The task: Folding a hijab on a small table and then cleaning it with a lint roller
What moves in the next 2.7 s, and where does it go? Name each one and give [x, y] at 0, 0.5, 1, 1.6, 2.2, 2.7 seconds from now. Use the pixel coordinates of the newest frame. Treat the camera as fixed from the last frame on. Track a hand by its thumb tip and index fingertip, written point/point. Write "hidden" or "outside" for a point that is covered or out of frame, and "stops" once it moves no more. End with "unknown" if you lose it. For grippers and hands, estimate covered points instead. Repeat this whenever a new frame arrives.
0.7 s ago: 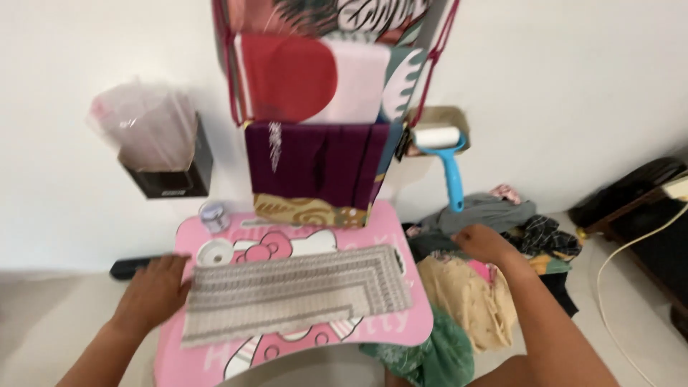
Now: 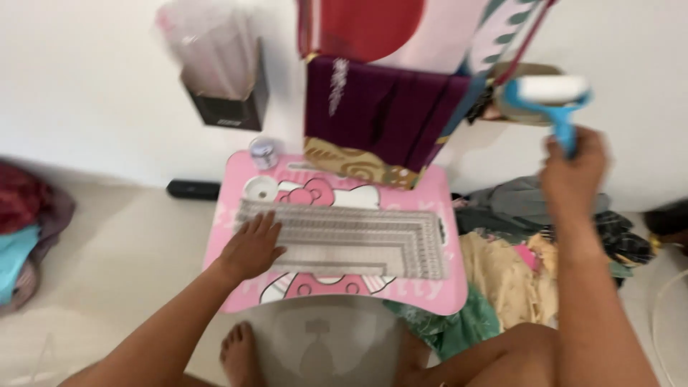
blue-handled lint roller: [555, 106] [356, 239] [270, 229] [277, 236] [242, 192] [300, 188]
left hand: [280, 248]/[275, 222] [272, 225]/[264, 201] [241, 166]/[227, 147] [192, 190]/[188, 183] [196, 193]/[188, 187] [254, 223]/[255, 209]
right hand: [555, 142]/[565, 134] [376, 251]/[367, 233] [282, 239]/[274, 224] [280, 256]/[276, 235] [242, 211]/[242, 193] [305, 196]/[295, 181]

